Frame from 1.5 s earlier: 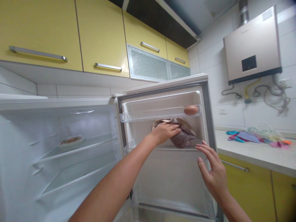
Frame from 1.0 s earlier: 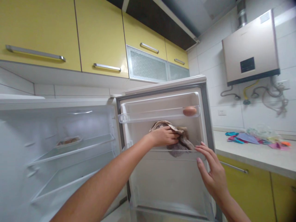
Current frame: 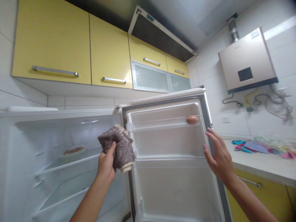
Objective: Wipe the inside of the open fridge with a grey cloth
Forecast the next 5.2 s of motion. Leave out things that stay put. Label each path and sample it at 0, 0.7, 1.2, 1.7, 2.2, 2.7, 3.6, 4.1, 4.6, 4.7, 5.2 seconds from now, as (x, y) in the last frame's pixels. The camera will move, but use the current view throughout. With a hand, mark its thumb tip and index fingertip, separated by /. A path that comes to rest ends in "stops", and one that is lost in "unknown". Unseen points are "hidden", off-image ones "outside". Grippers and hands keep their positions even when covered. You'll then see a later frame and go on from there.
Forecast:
grey patterned cloth: (118, 147) (151, 129) (196, 128) (156, 131) (132, 126) (166, 126) (155, 129) (155, 129) (161, 127) (152, 128) (147, 130)
left hand: (116, 143)/(115, 142) (147, 124)/(148, 125) (189, 121)/(193, 122) (152, 124)/(154, 126) (142, 129)/(131, 121) (165, 128)/(168, 117) (135, 129)/(139, 123) (135, 131)/(139, 124) (130, 134)/(133, 123) (129, 136)/(132, 122) (129, 137)/(132, 121)
right hand: (204, 146)/(204, 133) (203, 123)/(199, 115) (215, 120)/(202, 116) (211, 122)/(201, 116) (210, 122)/(201, 115) (161, 140)/(153, 121) (147, 116)/(148, 119) (151, 135)/(147, 121) (154, 125)/(158, 121) (145, 126)/(149, 121) (139, 129)/(144, 123)

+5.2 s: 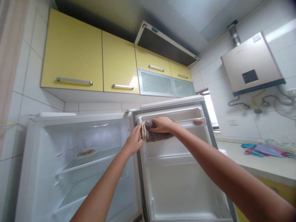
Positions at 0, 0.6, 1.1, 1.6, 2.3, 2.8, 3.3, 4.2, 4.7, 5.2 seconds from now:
grey patterned cloth: (156, 131) (183, 128) (161, 130) (150, 120) (178, 119) (162, 121) (153, 123) (165, 118) (147, 119) (167, 124)
right hand: (150, 130)/(154, 125) (177, 127)/(179, 122) (155, 129)/(156, 123) (147, 124)/(145, 124) (179, 118)/(176, 116) (163, 119)/(162, 118) (152, 122)/(153, 122) (164, 117)/(162, 112) (152, 115)/(147, 110) (169, 125)/(168, 119)

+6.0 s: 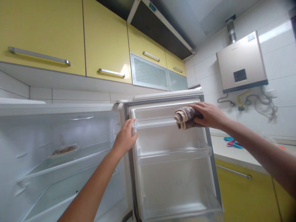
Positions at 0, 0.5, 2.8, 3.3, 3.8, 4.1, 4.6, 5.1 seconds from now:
grey patterned cloth: (189, 118) (151, 126) outside outside outside (107, 214) outside outside
left hand: (134, 132)/(137, 120) (134, 137)/(136, 120) (89, 212)/(88, 221) outside outside/(86, 216) outside outside outside
right hand: (194, 117)/(188, 107) (148, 134)/(142, 125) unknown

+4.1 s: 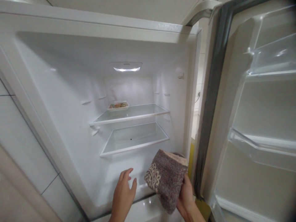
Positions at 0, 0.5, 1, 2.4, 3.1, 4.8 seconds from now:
grey patterned cloth: (167, 178) (147, 168) (134, 173) (121, 172) (162, 169) hidden
left hand: (133, 179)/(133, 170) (127, 188)/(129, 182) (120, 187)/(121, 178) (117, 197)/(113, 183) (125, 195)/(124, 184) (120, 192)/(122, 181)
right hand: (180, 167)/(165, 166) (137, 176)/(140, 166) (127, 180)/(129, 169) (110, 185)/(112, 172) (157, 175)/(159, 165) unknown

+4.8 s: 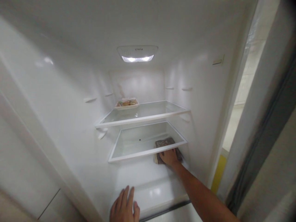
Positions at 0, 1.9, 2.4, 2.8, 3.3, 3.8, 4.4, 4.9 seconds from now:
grey patterned cloth: hidden (166, 148) (142, 177) (139, 170) (168, 166) (136, 183) (138, 153) (166, 149)
left hand: (131, 202)/(133, 188) (131, 205)/(135, 189) (134, 206)/(133, 188) (130, 203)/(132, 188) (129, 202)/(131, 191) (124, 207)/(125, 192) (125, 208)/(131, 193) (126, 206)/(131, 192)

